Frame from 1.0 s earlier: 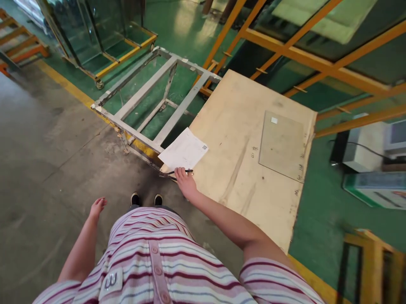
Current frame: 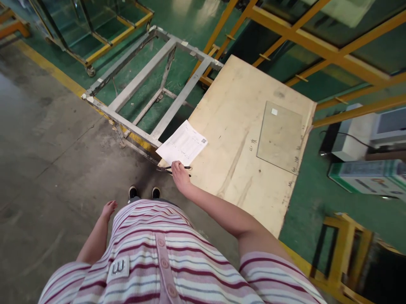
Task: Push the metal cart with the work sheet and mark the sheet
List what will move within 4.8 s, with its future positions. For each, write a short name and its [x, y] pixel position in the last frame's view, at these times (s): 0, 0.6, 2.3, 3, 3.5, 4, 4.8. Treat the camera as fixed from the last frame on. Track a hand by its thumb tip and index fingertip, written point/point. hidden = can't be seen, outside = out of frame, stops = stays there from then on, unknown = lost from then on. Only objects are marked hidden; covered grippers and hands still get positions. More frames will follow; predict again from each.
black pen: [180, 167] [175, 172] [169, 182] [167, 176] [167, 176] [170, 174] [173, 174]
right hand: [176, 171]/[173, 162] [171, 170]/[169, 166] [165, 178]/[170, 171] [173, 185]/[168, 169] [172, 179]/[170, 170] [177, 175]/[175, 170] [182, 179]/[179, 173]

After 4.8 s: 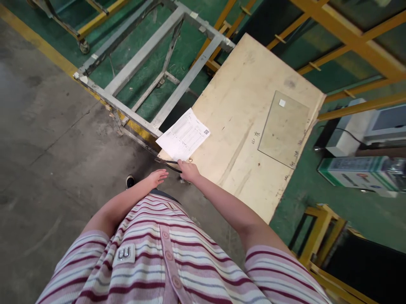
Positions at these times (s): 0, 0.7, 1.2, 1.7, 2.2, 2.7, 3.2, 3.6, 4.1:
black pen: [174, 165] [178, 166] [178, 165] [180, 164] [180, 166] [185, 163] [184, 163] stops
left hand: [166, 172]/[167, 171] [183, 165]/[183, 165] [184, 169]/[182, 169] [186, 167]/[186, 165] [186, 172]/[184, 169] [183, 171]/[183, 168] [181, 171]/[181, 166] stops
right hand: [183, 171]/[180, 164] [183, 174]/[179, 167] [181, 176]/[180, 168] [187, 168]/[186, 162] [188, 171]/[187, 162] [184, 168]/[184, 160] stops

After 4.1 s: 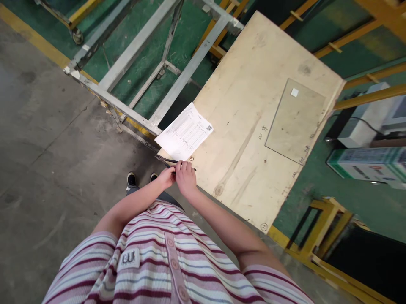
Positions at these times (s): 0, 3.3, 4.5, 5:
black pen: [180, 165] hidden hidden [165, 147]
left hand: [178, 171]/[178, 167] [102, 205]/[103, 204] [106, 215]/[107, 212] [109, 214]/[110, 211]

